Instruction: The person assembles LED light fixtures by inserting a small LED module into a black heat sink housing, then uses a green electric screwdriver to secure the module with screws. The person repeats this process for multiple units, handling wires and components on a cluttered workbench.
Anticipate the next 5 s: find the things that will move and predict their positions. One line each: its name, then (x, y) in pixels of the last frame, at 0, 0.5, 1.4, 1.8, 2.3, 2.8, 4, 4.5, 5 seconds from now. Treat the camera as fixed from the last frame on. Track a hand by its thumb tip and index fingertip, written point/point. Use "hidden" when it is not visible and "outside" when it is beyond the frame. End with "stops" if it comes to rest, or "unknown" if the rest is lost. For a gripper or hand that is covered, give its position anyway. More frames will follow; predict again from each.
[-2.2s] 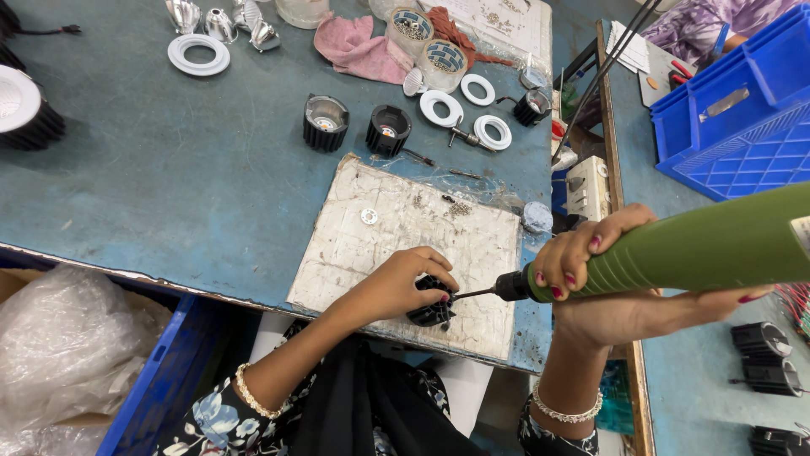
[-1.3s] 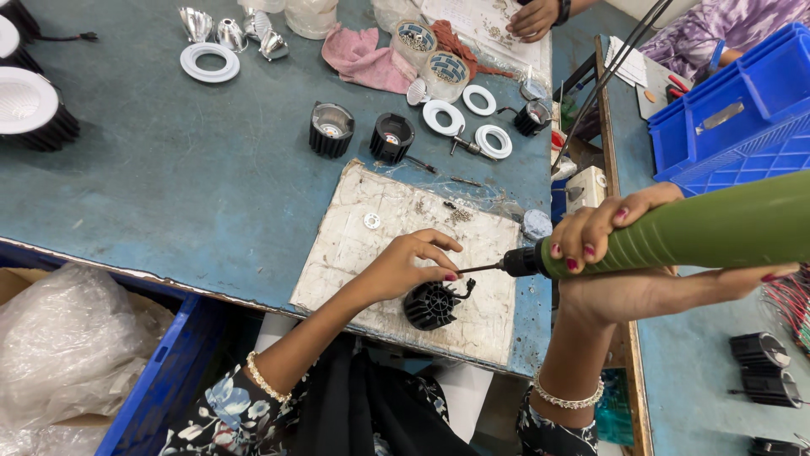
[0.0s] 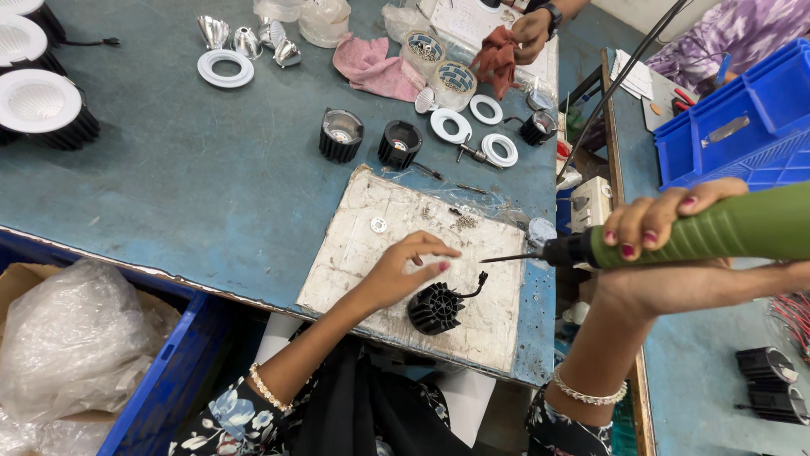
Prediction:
green electric screwdriver: (690, 233) (668, 291) (643, 290) (645, 292) (642, 294) (627, 290) (610, 306) (618, 299) (616, 274)
left hand: (449, 269)/(459, 257) (443, 307)/(451, 298) (448, 316)/(459, 310) (448, 311)/(450, 307) (451, 311)/(449, 302) (448, 308)/(446, 301) stops
right hand: outside/(675, 233) (769, 353)/(644, 300) (737, 346)/(615, 296) (737, 350)/(614, 300) (729, 350)/(606, 300) (697, 355)/(590, 283) (651, 365)/(553, 283) (666, 356)/(560, 283) (648, 331)/(555, 266)

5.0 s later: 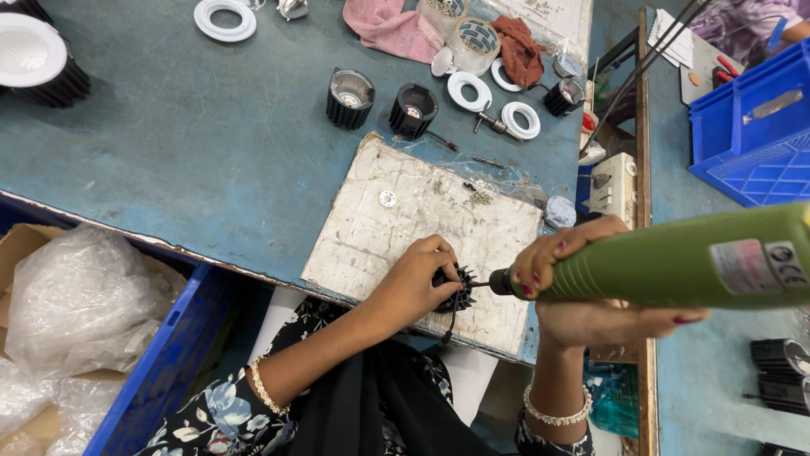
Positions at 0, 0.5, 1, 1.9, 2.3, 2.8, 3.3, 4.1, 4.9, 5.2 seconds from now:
green electric screwdriver: (648, 266) (640, 253) (641, 245) (643, 234) (648, 231) (667, 255) (665, 250) (639, 248) (646, 233) (639, 248)
right hand: (683, 334)/(576, 253) (670, 330)/(552, 248) (697, 313)/(562, 246) (694, 299)/(566, 237) (681, 296)/(569, 241) (737, 324)/(592, 257) (743, 318)/(594, 259) (715, 318)/(588, 250) (720, 306)/(590, 245) (698, 319)/(584, 249)

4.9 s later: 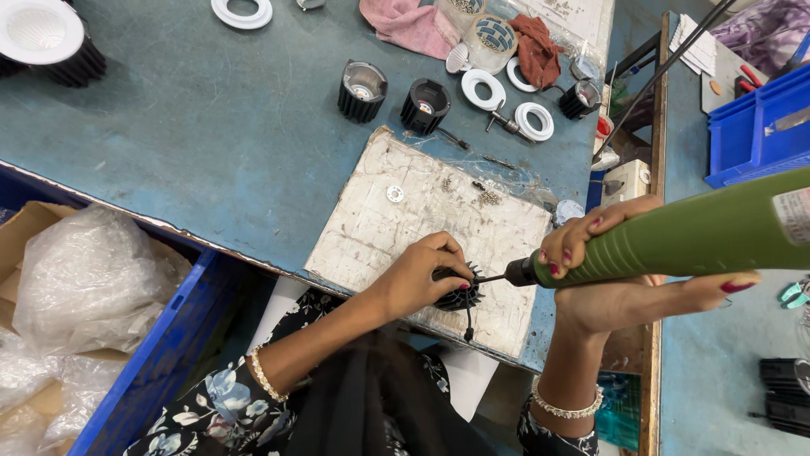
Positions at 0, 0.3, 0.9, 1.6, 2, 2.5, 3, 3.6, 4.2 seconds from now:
green electric screwdriver: (664, 241) (657, 257) (655, 253) (720, 297) (734, 304) (731, 304) (740, 297) (736, 369) (700, 349)
left hand: (464, 287)/(469, 277) (466, 286)/(467, 277) (464, 288)/(463, 280) (459, 213)/(457, 212) (470, 217)/(474, 209) (490, 230)/(485, 220) (492, 224)/(490, 222) (451, 334)/(448, 318) (453, 331)/(451, 304)
right hand: (740, 321)/(604, 251) (717, 333)/(597, 255) (732, 332)/(593, 258) outside/(682, 305) outside/(656, 301) outside/(640, 295) (808, 369)/(645, 293) outside/(718, 357) outside/(676, 340)

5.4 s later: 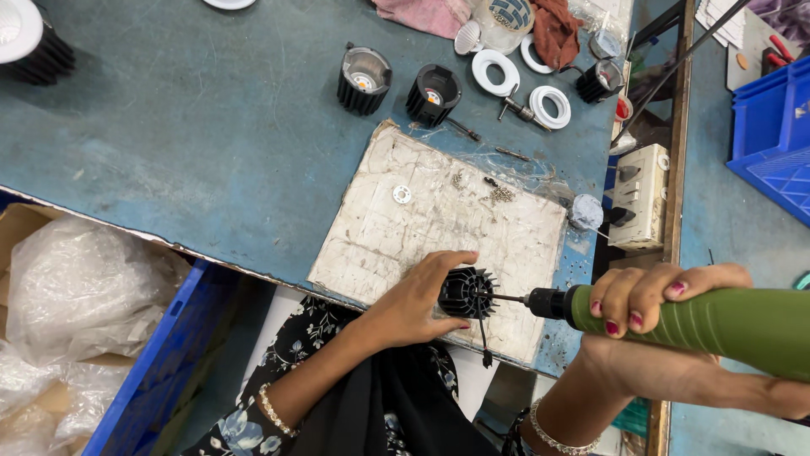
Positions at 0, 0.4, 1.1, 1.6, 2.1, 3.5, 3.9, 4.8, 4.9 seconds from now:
green electric screwdriver: (690, 318) (699, 322) (702, 320) (696, 319) (702, 320) (664, 300) (672, 284) (660, 273) (659, 270)
left hand: (469, 329)/(474, 256) (470, 318)/(482, 292) (466, 309)/(470, 299) (466, 311)/(465, 303) (470, 333)/(469, 265) (468, 324)/(463, 251) (465, 324)/(470, 281) stops
right hand: (794, 427)/(662, 318) outside/(708, 311) outside/(688, 324) outside/(665, 319) outside/(679, 313) (736, 391)/(608, 281) (755, 377)/(621, 274) (729, 363)/(604, 263) (753, 364)/(606, 265)

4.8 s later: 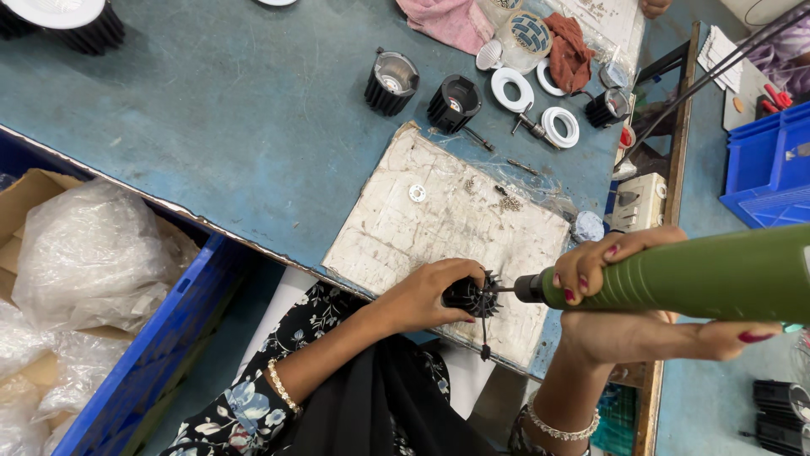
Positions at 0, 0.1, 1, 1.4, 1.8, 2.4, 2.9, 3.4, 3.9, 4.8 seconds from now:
green electric screwdriver: (671, 277) (670, 276) (663, 280) (662, 284) (673, 299) (669, 289) (668, 285) (663, 277) (667, 269) (693, 299)
left hand: (472, 325)/(478, 284) (472, 326)/(478, 285) (473, 325)/(479, 287) (472, 325)/(477, 284) (474, 326)/(477, 275) (474, 322)/(480, 276) (474, 322)/(478, 284) (472, 321)/(478, 282) (473, 321)/(478, 276) (453, 310)/(476, 264)
right hand: (735, 360)/(615, 269) (756, 363)/(617, 271) (733, 355)/(618, 268) (726, 359)/(617, 267) (735, 379)/(633, 279) (751, 373)/(637, 281) (754, 368)/(638, 281) (744, 355)/(625, 271) (749, 353)/(616, 266) outside/(668, 295)

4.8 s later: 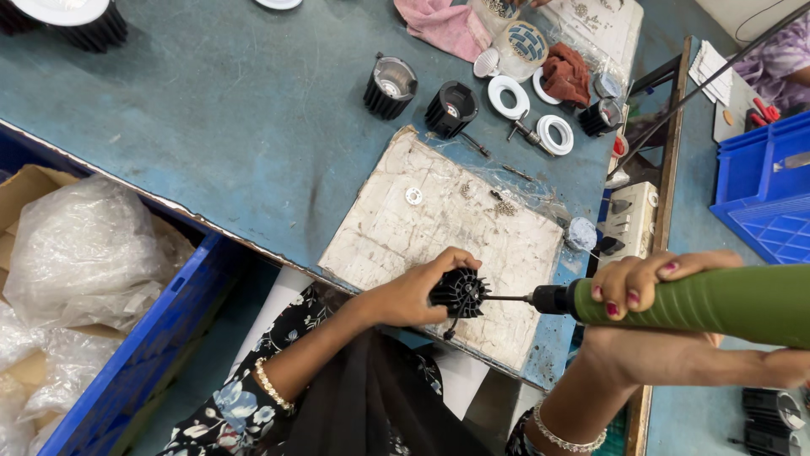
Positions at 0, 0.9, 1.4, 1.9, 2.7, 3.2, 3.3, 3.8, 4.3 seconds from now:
green electric screwdriver: (686, 301) (725, 351) (750, 385) (741, 419) (722, 401) (721, 395) (713, 392) (675, 370) (663, 370)
black finned heat sink housing: (458, 293) (461, 299) (461, 299) (461, 299) (461, 299) (459, 300) (455, 301) (448, 311) (447, 311)
left hand: (451, 311)/(474, 267) (489, 295)/(483, 286) (477, 337)/(485, 305) (471, 341)/(485, 300) (471, 348)/(486, 304) (451, 322)/(481, 280) (452, 330)/(479, 286) (450, 333)/(464, 293) (448, 333)/(454, 305)
right hand: (804, 396)/(662, 298) (809, 438)/(660, 343) outside/(726, 378) outside/(750, 412) outside/(729, 391) outside/(732, 384) (793, 441)/(725, 380) (750, 380)/(726, 379) (731, 379)/(709, 385)

